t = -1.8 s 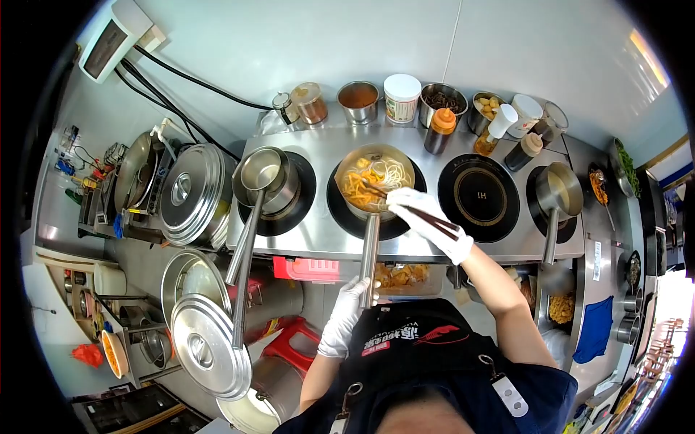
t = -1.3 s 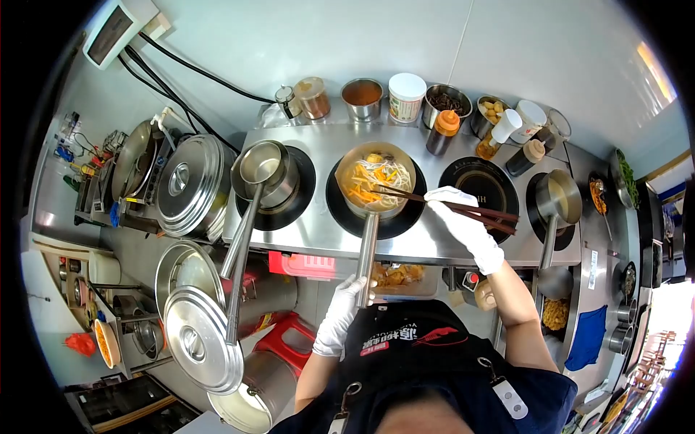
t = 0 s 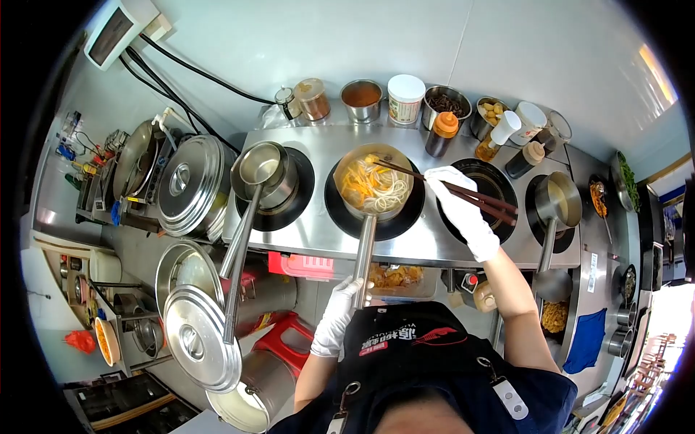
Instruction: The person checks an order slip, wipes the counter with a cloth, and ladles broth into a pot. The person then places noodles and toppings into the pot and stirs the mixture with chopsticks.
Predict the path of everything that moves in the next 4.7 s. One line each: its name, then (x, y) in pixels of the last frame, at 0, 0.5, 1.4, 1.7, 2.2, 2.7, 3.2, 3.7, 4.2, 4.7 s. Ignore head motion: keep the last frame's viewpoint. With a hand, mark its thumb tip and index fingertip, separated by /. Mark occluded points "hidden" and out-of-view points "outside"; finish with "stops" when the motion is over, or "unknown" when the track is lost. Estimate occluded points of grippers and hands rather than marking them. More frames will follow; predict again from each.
pair of long dark wooden chopsticks: (445, 187) (424, 187) (432, 186) (436, 210) (425, 204) (446, 198) (453, 202) (425, 199) (444, 231) (467, 253)
left hand: (361, 279)/(365, 277) (361, 279)/(366, 278) (362, 280)/(365, 279) (361, 279)/(366, 278) (361, 279)/(366, 278) (361, 280)/(366, 278) (342, 278)/(354, 278) (331, 295)/(343, 294) (347, 301)/(347, 294) (316, 284)/(323, 278)
right hand: (431, 183)/(429, 177) (411, 185)/(410, 179) (419, 183)/(417, 179) (416, 209)/(415, 206) (410, 201)/(407, 197) (428, 197)/(428, 193) (436, 199)/(434, 196) (413, 199)/(409, 192) (430, 220)/(432, 219) (460, 258)/(458, 245)

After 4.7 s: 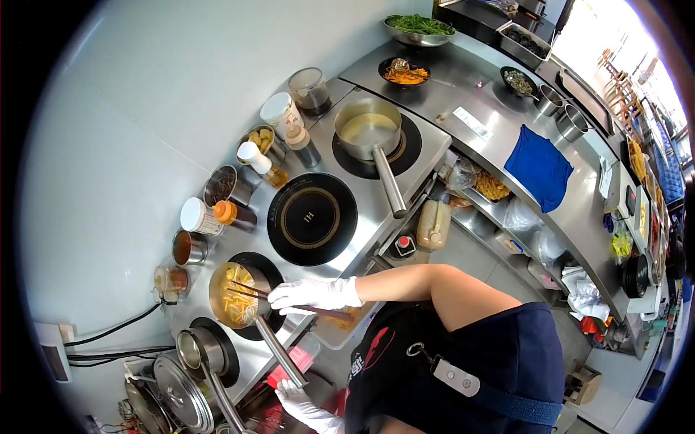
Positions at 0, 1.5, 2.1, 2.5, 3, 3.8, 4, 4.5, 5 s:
pair of long dark wooden chopsticks: (288, 303) (299, 314) (280, 303) (242, 312) (242, 296) (229, 286) stops
left hand: (273, 391)/(278, 380) (288, 380)/(289, 374) (285, 372)/(286, 366) stops
right hand: (285, 314)/(275, 308) (295, 317)/(287, 312) (278, 309)/(270, 306) (237, 322)/(236, 319) (238, 307)/(234, 304) (224, 300)/(224, 296) (216, 291)/(219, 287) (223, 301)/(228, 294) (224, 300)/(228, 294)

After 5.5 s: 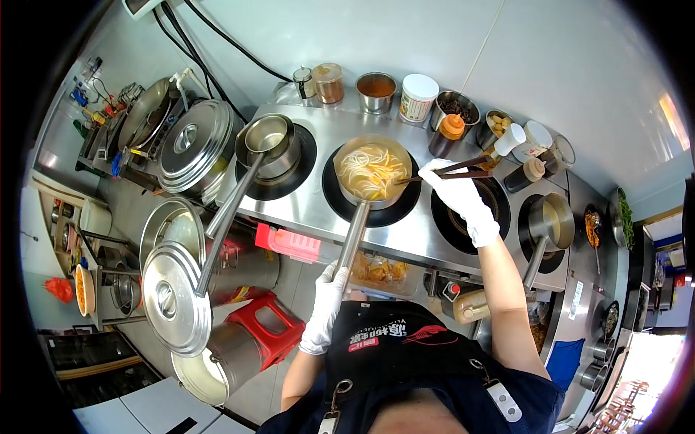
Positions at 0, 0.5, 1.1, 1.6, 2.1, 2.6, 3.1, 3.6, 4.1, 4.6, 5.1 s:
pair of long dark wooden chopsticks: (445, 173) (455, 172) (439, 175) (437, 182) (450, 186) (418, 178) (436, 195) (408, 199) (414, 194) stops
right hand: (423, 173)/(428, 177) (433, 174)/(433, 173) (419, 175)/(417, 171) (422, 182)/(421, 175) (429, 187)/(427, 185) (405, 176)/(402, 171) (420, 192)/(419, 188) (392, 197)/(388, 192) (398, 193)/(396, 187) stops

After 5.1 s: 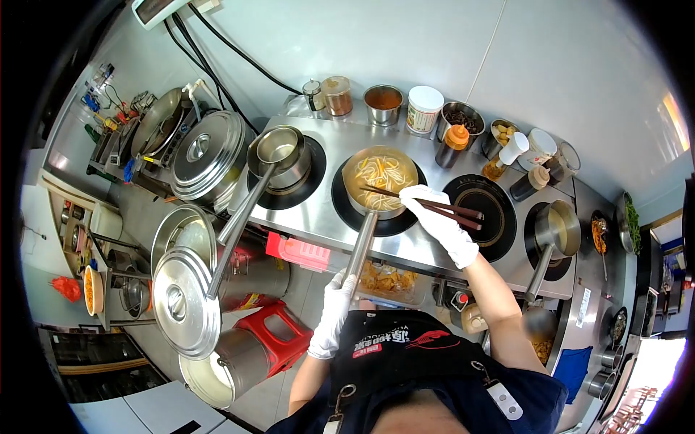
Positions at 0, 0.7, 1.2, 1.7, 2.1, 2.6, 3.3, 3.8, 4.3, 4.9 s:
pair of long dark wooden chopsticks: (422, 203) (414, 183) (432, 143) (459, 167) (440, 180) (432, 196) (440, 197) (425, 194) (437, 185) (417, 184)
right hand: (407, 200)/(405, 194) (398, 181)/(398, 178) (418, 142)/(420, 141) (442, 165)/(440, 164) (424, 182)/(423, 180) (414, 197)/(413, 196) (424, 196)/(422, 194) (411, 193)/(409, 187) (421, 182)/(419, 179) (403, 181)/(402, 177)

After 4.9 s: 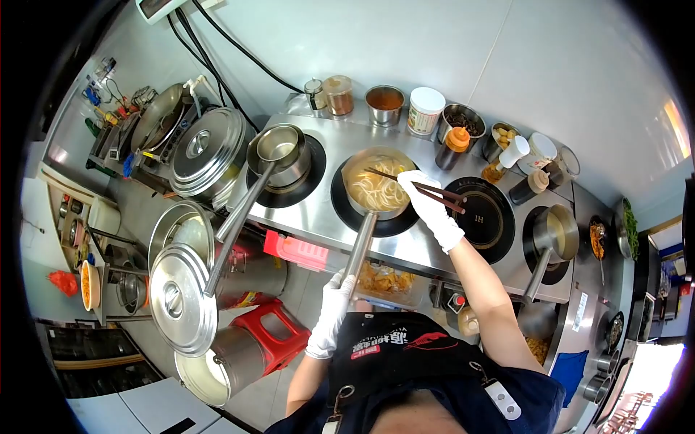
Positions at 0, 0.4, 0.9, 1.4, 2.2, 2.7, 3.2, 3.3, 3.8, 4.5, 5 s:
pair of long dark wooden chopsticks: (417, 186) (417, 186) (416, 186) (425, 184) (439, 198) (448, 194) (425, 194) (441, 186) (433, 189) stops
right hand: (403, 182)/(403, 178) (403, 182)/(403, 179) (403, 184)/(402, 181) (411, 183)/(410, 177) (424, 198)/(423, 195) (429, 193)/(430, 192) (411, 193)/(409, 189) (424, 183)/(424, 180) (420, 184)/(419, 182) stops

